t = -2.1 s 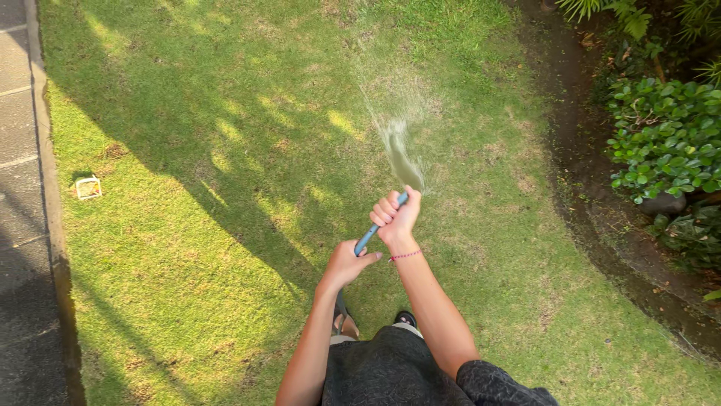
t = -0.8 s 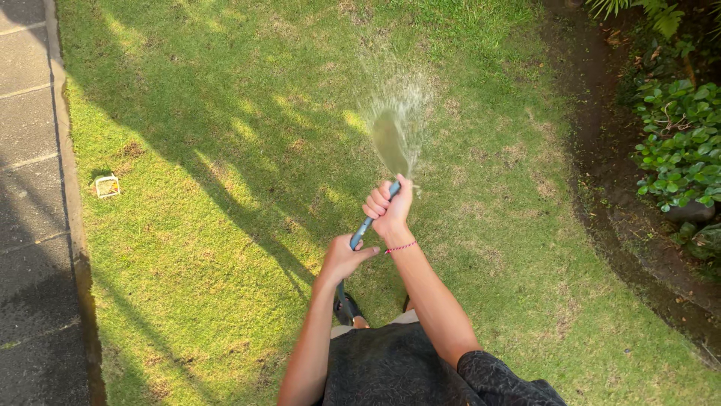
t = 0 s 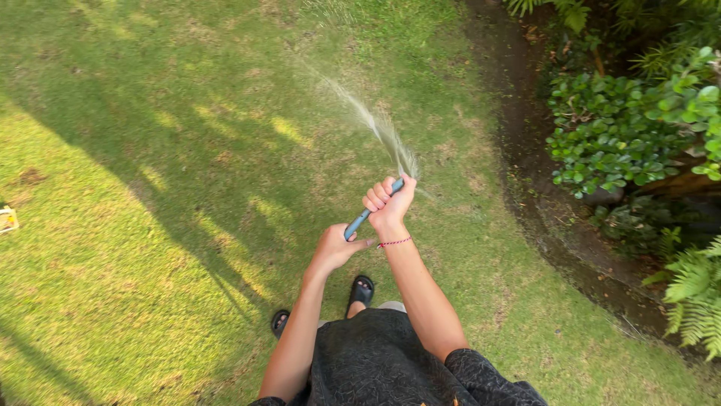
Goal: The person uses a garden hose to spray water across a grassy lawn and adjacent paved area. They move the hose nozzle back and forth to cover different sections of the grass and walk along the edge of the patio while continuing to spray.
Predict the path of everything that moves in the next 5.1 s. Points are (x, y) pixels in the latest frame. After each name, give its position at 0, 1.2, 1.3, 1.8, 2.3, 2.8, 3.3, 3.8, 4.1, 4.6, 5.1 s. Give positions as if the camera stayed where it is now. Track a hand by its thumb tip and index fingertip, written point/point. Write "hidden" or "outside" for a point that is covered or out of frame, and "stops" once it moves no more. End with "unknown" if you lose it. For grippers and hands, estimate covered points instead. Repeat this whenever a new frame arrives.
blue garden hose: (359, 220) (434, 216) (435, 215) (400, 196) (390, 170) (347, 140) (302, 119) (319, 117) (336, 116) (364, 106) (352, 103)
left hand: (371, 244)/(345, 245) (435, 239)/(413, 237) (435, 238)/(413, 236) (410, 210)/(391, 222) (392, 197)/(372, 195) (349, 164)/(334, 164) (314, 143)/(296, 149) (328, 141)/(309, 145) (342, 141)/(326, 144) (368, 128)/(355, 132) (365, 121)/(351, 131)
right hand: (405, 171)/(394, 193) (497, 190)/(479, 204) (499, 190)/(480, 204) (440, 150)/(434, 172) (445, 129)/(430, 150) (393, 91)/(382, 112) (321, 53)/(321, 79) (356, 56)/(350, 82) (368, 60)/(364, 84) (403, 55)/(395, 76) (367, 39)/(369, 62)

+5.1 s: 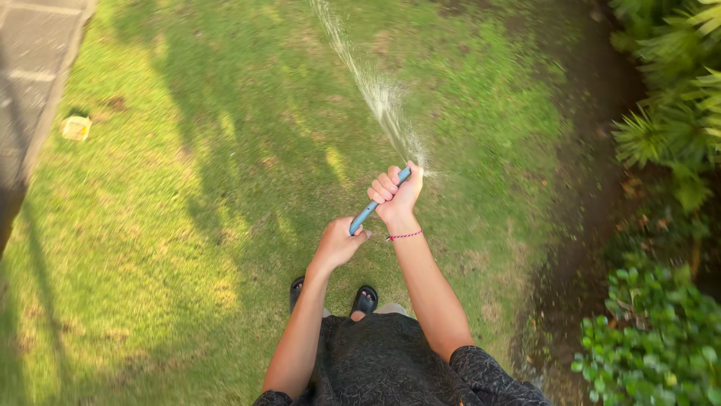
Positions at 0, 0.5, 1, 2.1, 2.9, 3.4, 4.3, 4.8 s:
blue garden hose: (365, 213) (297, 219) (225, 203) (121, 239) (106, 207) (109, 206) (142, 232) (215, 243)
left hand: (370, 235)/(351, 239) (311, 238)/(295, 248) (245, 220)/(229, 233) (155, 242)/(147, 260) (140, 206)/(138, 224) (140, 195)/(142, 215) (172, 217)/(182, 235) (238, 223)/(251, 239)
right hand: (411, 160)/(401, 184) (314, 153)/(316, 178) (229, 133)/(233, 157) (67, 181)/(91, 197) (32, 163)/(60, 172) (30, 181)/(58, 181) (46, 230)/(84, 220) (135, 254)/(166, 243)

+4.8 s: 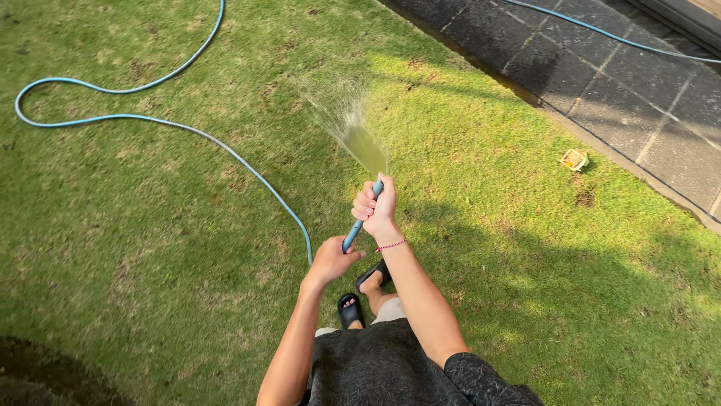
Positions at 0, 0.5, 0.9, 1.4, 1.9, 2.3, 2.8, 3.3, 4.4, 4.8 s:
blue garden hose: (355, 230) (334, 258) (334, 262) (386, 250) (459, 240) (504, 245) (492, 242) (480, 244) (429, 217) (431, 215)
left hand: (364, 256)/(343, 258) (345, 281)/(324, 285) (345, 286)/(325, 290) (390, 276)/(371, 276) (458, 263)/(439, 261) (500, 267)/(483, 262) (493, 267)/(475, 263) (480, 268)/(464, 263) (431, 245)/(412, 240) (432, 241)/(414, 233)
right hand: (381, 172)/(376, 197) (359, 197)/(354, 222) (357, 200)/(353, 225) (421, 198)/(413, 219) (504, 197)/(493, 216) (558, 214)/(544, 228) (530, 193)/(523, 215) (525, 205)/(515, 223) (465, 170)/(460, 191) (480, 172)/(468, 191)

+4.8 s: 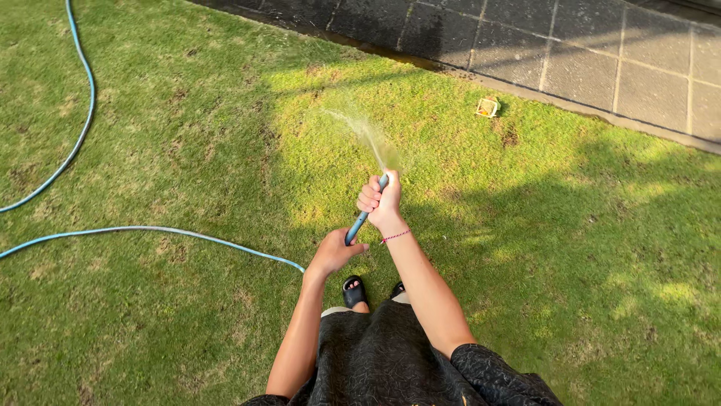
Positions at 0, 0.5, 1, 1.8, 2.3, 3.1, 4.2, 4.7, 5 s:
blue garden hose: (357, 224) (386, 222) (437, 223) (540, 239) (545, 230) (548, 186) (498, 128) (493, 132) (510, 137)
left hand: (368, 248)/(348, 248) (390, 248)/(372, 243) (437, 246)/(419, 243) (534, 259)/(517, 253) (542, 252)/(524, 247) (544, 208)/(526, 204) (505, 151)/(489, 146) (503, 153)/(487, 152) (521, 159)/(503, 157)
right hand: (386, 167)/(381, 189) (424, 172)/(416, 193) (483, 181)/(472, 200) (600, 209)/(586, 225) (598, 195)/(588, 212) (601, 151)/(591, 166) (516, 84)/(519, 99) (504, 82)/(509, 99) (523, 89)/(527, 106)

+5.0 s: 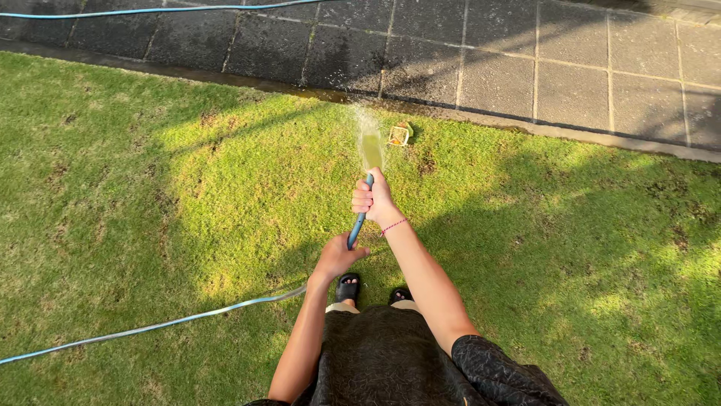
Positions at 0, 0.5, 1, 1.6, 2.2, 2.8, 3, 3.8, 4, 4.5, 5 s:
blue garden hose: (357, 227) (409, 238) (434, 243) (396, 254) (349, 294) (297, 390) outside (313, 391) (335, 370) (415, 349) (501, 359)
left hand: (369, 252)/(351, 251) (415, 264)/(399, 261) (443, 271)/(427, 268) (414, 278)/(397, 282) (373, 313)/(357, 322) (327, 401)/outside outside outside (356, 393)/(336, 398) (426, 379)/(407, 376) (504, 387)/(484, 380)
right hand: (368, 167)/(372, 189) (423, 181)/(428, 201) (448, 187)/(453, 208) (388, 196)/(400, 215) (326, 237)/(343, 254) (252, 338)/(275, 349) (236, 375)/(260, 382) (298, 321)/(311, 341) (333, 300)/(342, 322) (437, 287)/(438, 312) (538, 308)/(536, 331)

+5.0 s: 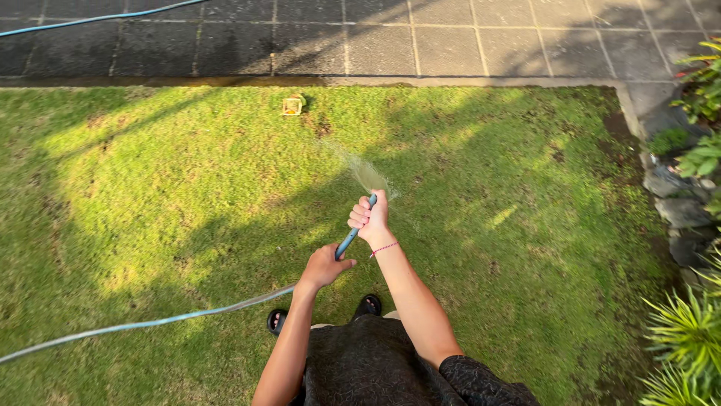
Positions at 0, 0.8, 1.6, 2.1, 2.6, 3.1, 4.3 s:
blue garden hose: (347, 240) (423, 235) (478, 185) (503, 177) (542, 190) (603, 219) (591, 156)
left hand: (354, 264)/(337, 264) (424, 258)/(406, 254) (472, 205)/(457, 199) (498, 196)/(484, 186) (526, 216)/(519, 199) (590, 244)/(578, 227) (591, 177)/(572, 169)
right hand: (372, 189)/(371, 207) (469, 199)/(459, 215) (527, 164)/(515, 175) (554, 162)/(541, 170) (595, 178)/(582, 186) (663, 209)/(649, 217) (629, 132)/(623, 143)

